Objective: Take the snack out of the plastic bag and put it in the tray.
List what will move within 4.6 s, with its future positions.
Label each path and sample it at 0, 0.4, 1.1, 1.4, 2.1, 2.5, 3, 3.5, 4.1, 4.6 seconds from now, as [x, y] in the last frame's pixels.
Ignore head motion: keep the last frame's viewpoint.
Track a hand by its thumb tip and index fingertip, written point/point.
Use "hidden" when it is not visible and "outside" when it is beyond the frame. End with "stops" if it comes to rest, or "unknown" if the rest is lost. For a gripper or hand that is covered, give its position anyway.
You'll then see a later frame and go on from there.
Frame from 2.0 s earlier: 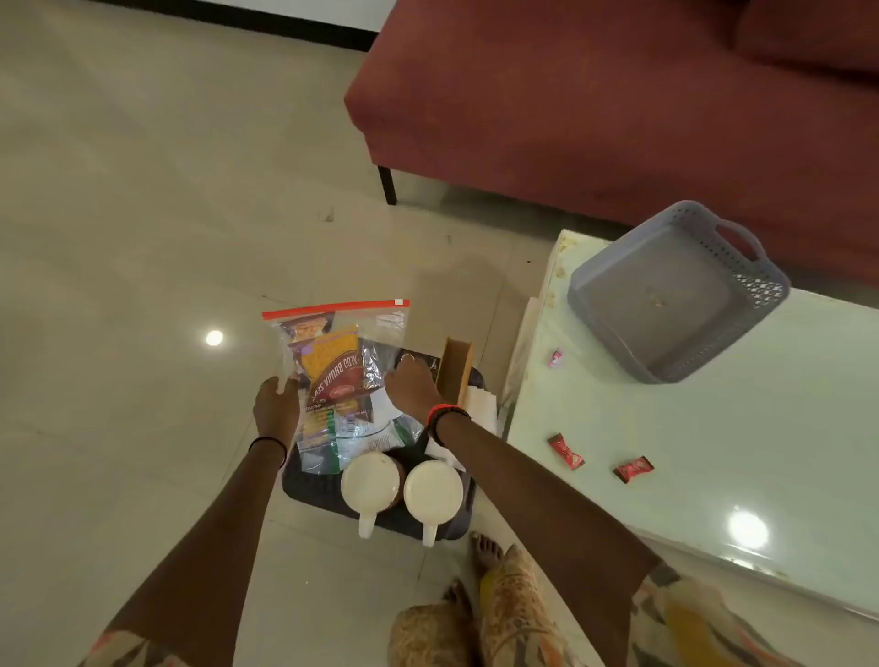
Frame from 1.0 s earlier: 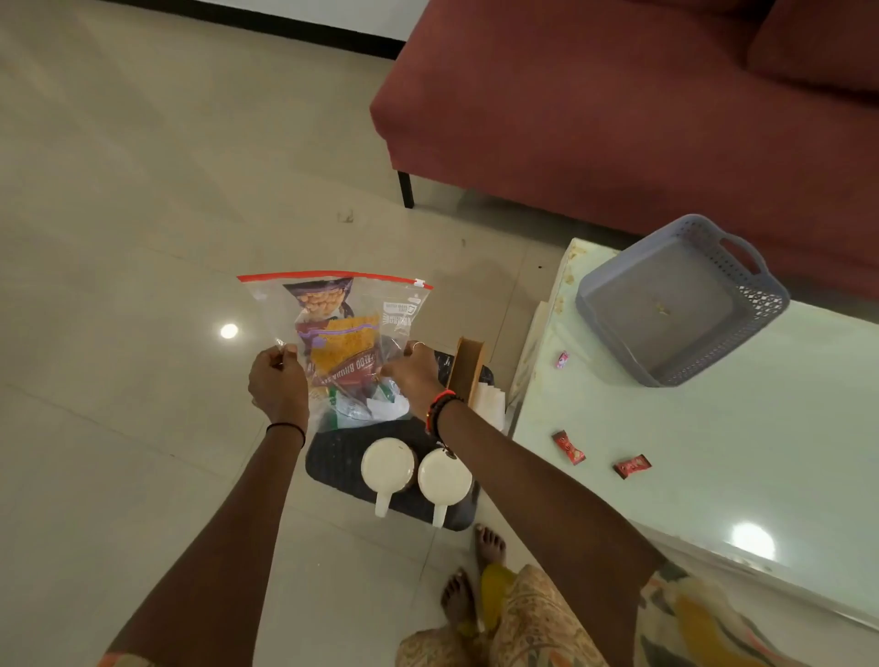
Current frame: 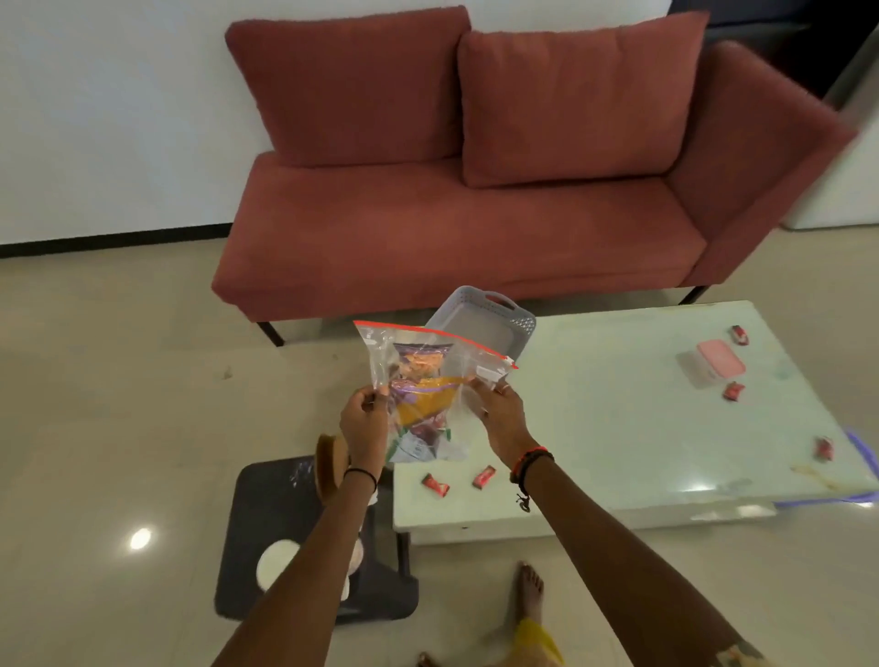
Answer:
clear zip bag with red seal: [429, 391] [510, 362] [530, 349] [558, 341] [570, 336] [568, 330] [573, 323] [587, 317] [587, 326] [561, 349]
small dark and white snack packet: [422, 363] [512, 342] [503, 347] [511, 347] [529, 348] [525, 340] [540, 334] [557, 334] hidden hidden
yellow and red snack packet: [423, 403] [519, 378] [542, 362] [565, 356] [569, 352] [563, 345] [582, 341] [599, 335] [598, 344] hidden
green and white snack packet: [419, 447] [507, 414] [576, 377] [601, 362] [605, 362] [598, 358] [613, 352] [640, 339] hidden hidden
left hand: [381, 389]/[381, 392] [468, 362]/[466, 366] [470, 327]/[464, 325] [569, 301]/[566, 291] [568, 288]/[561, 288] [537, 294]/[532, 292] [486, 317]/[481, 317] [522, 315]/[519, 306] [570, 315]/[554, 323] [557, 324]/[556, 327]
right hand: [467, 379]/[469, 377] [575, 335]/[573, 330] [556, 313]/[559, 314] [560, 307]/[562, 310] [563, 299]/[582, 300] [580, 289]/[598, 290] [609, 273]/[632, 282] [603, 271]/[630, 269] [607, 270]/[631, 281] [558, 310]/[560, 327]

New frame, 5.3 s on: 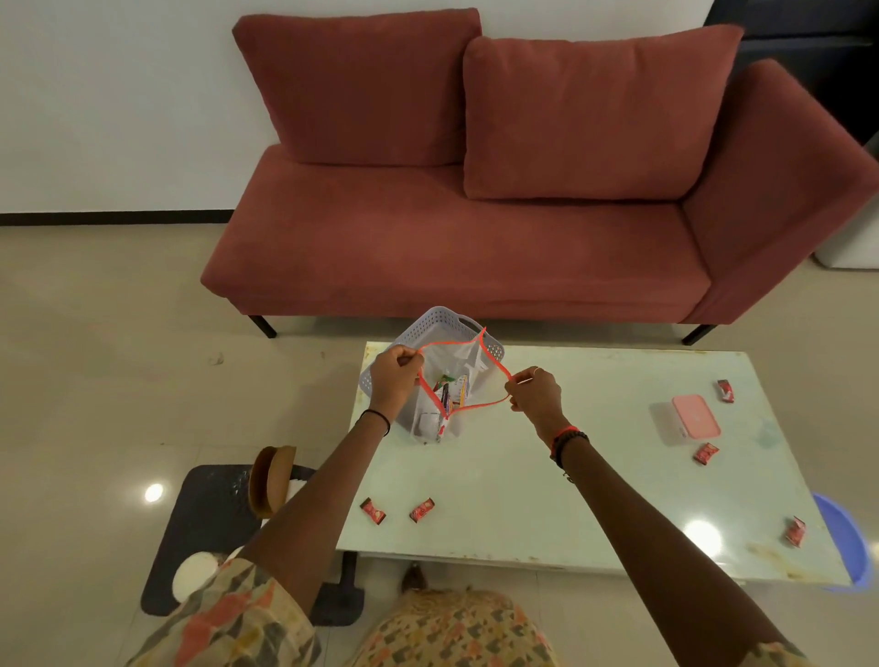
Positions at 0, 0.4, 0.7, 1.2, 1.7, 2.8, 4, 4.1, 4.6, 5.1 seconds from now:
clear zip bag with red seal: [450, 385] [434, 380] [435, 366] [409, 345] [377, 307] [345, 303] [343, 312] [343, 312] [344, 311] [365, 315]
small dark and white snack packet: hidden hidden hidden hidden [377, 281] [442, 323] [436, 318] [436, 317] [431, 304] [431, 304]
left hand: [418, 357]/[420, 364] [411, 353]/[412, 360] [406, 350]/[407, 354] [381, 325]/[383, 329] [360, 283]/[361, 288] [320, 284]/[322, 288] [320, 293]/[320, 296] [320, 294]/[320, 297] [323, 291]/[325, 294] [350, 297]/[351, 300]
right hand: [508, 387]/[515, 385] [430, 366]/[431, 372] [422, 394]/[431, 388] [397, 358]/[408, 362] [401, 296]/[408, 284] [453, 327]/[463, 320] [451, 322]/[461, 311] [453, 322]/[463, 310] [430, 287]/[434, 285] [380, 327]/[371, 328]

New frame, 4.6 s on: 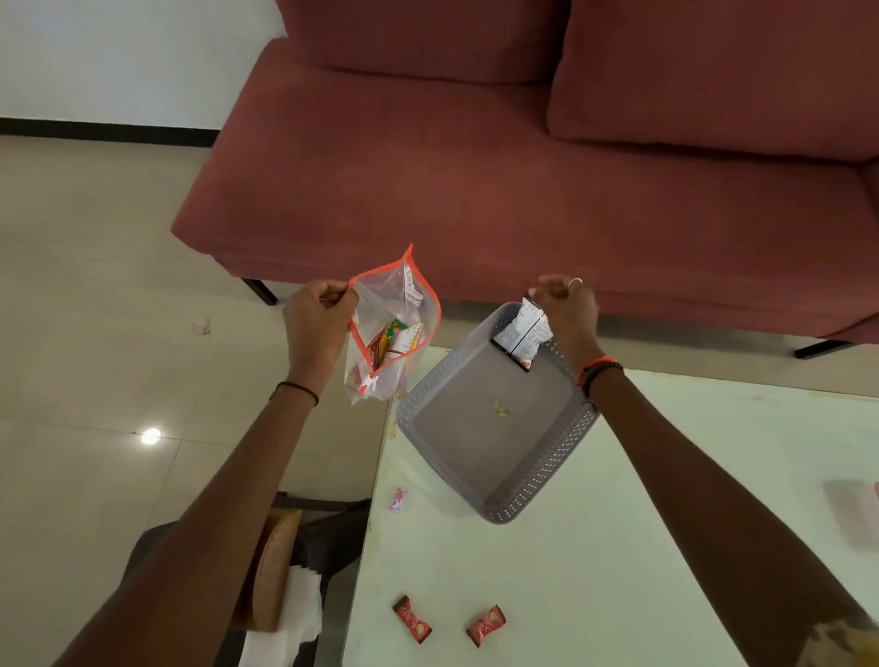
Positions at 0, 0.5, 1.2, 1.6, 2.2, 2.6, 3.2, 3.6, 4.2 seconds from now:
clear zip bag with red seal: [390, 327] [436, 351] [509, 402] [468, 385] [454, 325] [457, 309] [468, 311] [501, 359] [575, 407]
yellow and red snack packet: [382, 344] hidden hidden [491, 377] [621, 339] [570, 363] [590, 364] stops
yellow and red snack packet: hidden hidden hidden hidden [457, 349] [466, 334] [472, 336] [500, 376] hidden
green and white snack packet: [401, 334] [424, 345] [506, 393] [492, 371] [472, 339] [476, 323] [486, 327] [516, 363] hidden
left hand: [355, 290]/[358, 295] [411, 314]/[410, 317] [462, 346]/[460, 348] [440, 316]/[438, 324] [412, 273]/[412, 277] [416, 258]/[415, 257] [426, 264]/[427, 264] [474, 299]/[471, 303] [541, 355]/[542, 354]
right hand: [531, 287]/[536, 282] [458, 368]/[439, 365] [468, 433]/[472, 418] [507, 372]/[499, 341] [620, 344]/[638, 348] [581, 364]/[586, 350] [593, 312]/[598, 306] [518, 321]/[505, 318] [520, 396]/[513, 398]

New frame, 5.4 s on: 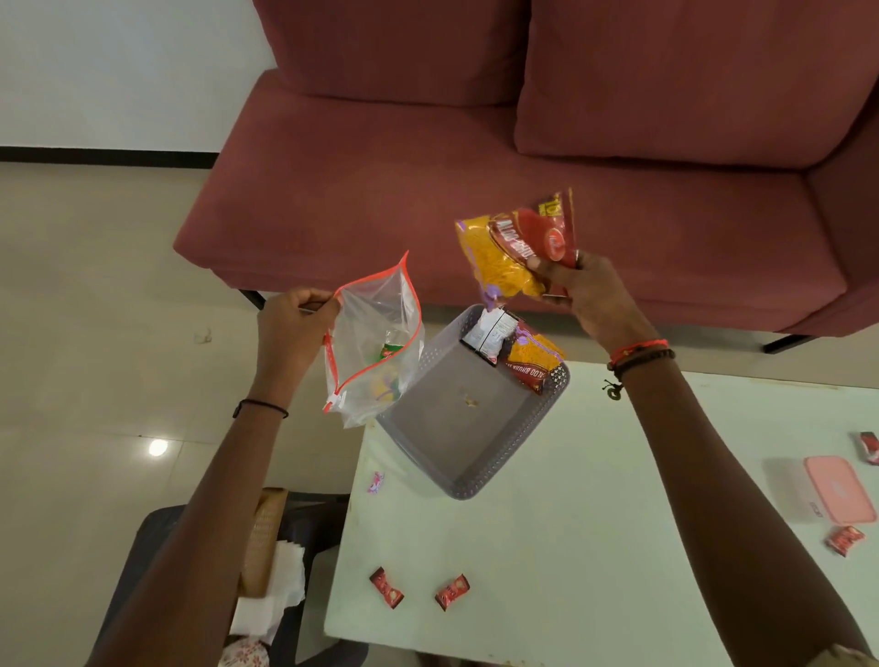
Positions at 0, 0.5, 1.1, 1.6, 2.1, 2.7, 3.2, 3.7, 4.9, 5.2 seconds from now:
clear zip bag with red seal: [372, 344] [343, 335] [345, 334] [375, 355] [447, 412] [482, 455] [456, 441] [412, 420] [383, 337] [384, 331]
yellow and red snack packet: [519, 249] [494, 352] [477, 345] stops
green and white snack packet: [390, 355] [362, 344] [361, 347] [375, 365] [438, 431] hidden hidden [397, 379] [518, 390] [508, 389]
left hand: [338, 297]/[338, 303] [305, 294]/[303, 298] [312, 296]/[309, 297] [351, 321]/[353, 324] [426, 375]/[425, 379] [457, 402]/[454, 392] [430, 390]/[426, 390] [361, 343]/[361, 346] [344, 292]/[343, 293] [348, 292]/[347, 291]
right hand: [527, 272]/[531, 270] [516, 350]/[512, 345] [507, 339]/[507, 328] [405, 284]/[403, 283] [443, 401]/[443, 396] [467, 432]/[465, 422] [444, 407]/[442, 394] [412, 332]/[444, 359] [505, 362]/[525, 361] [492, 368]/[517, 360]

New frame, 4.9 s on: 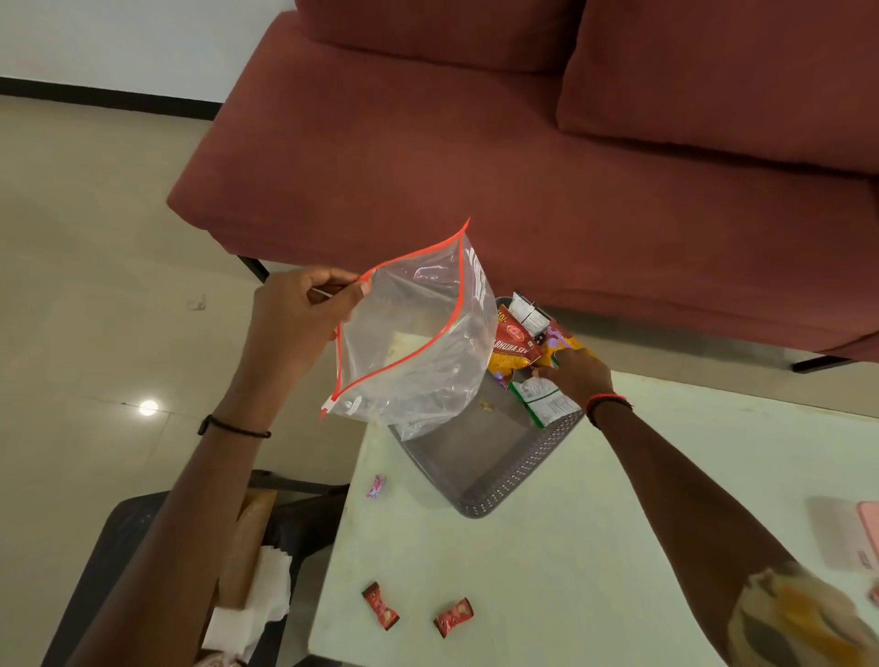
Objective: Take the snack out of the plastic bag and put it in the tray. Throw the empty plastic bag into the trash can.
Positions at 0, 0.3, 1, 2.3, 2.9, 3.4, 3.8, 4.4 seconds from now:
clear zip bag with red seal: [409, 337] [410, 328] [421, 340] [487, 467] outside outside outside outside
left hand: [365, 277]/[364, 278] [369, 277]/[368, 275] [382, 289]/[382, 290] [418, 423]/[414, 432] [406, 570]/[398, 600] outside outside outside
right hand: [534, 368]/[556, 368] [518, 372]/[545, 365] [572, 363]/[570, 353] [532, 462]/[520, 426] [623, 617]/[598, 578] outside outside outside

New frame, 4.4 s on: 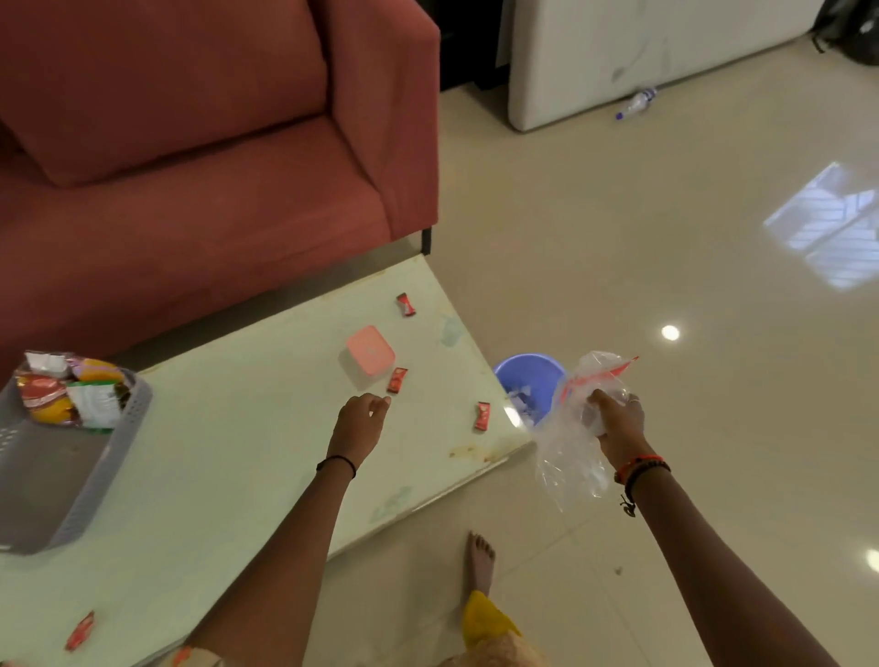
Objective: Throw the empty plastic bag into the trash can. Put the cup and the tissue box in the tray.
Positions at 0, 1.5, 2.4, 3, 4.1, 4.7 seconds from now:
clear zip bag with red seal: [580, 426] [522, 386] [540, 395] [540, 395] hidden hidden
left hand: [385, 400]/[380, 419] [447, 331]/[450, 336] [333, 358]/[332, 354] outside outside outside
right hand: [591, 397]/[597, 392] [535, 393]/[534, 397] [438, 352]/[432, 339] [110, 558]/[109, 531] outside outside

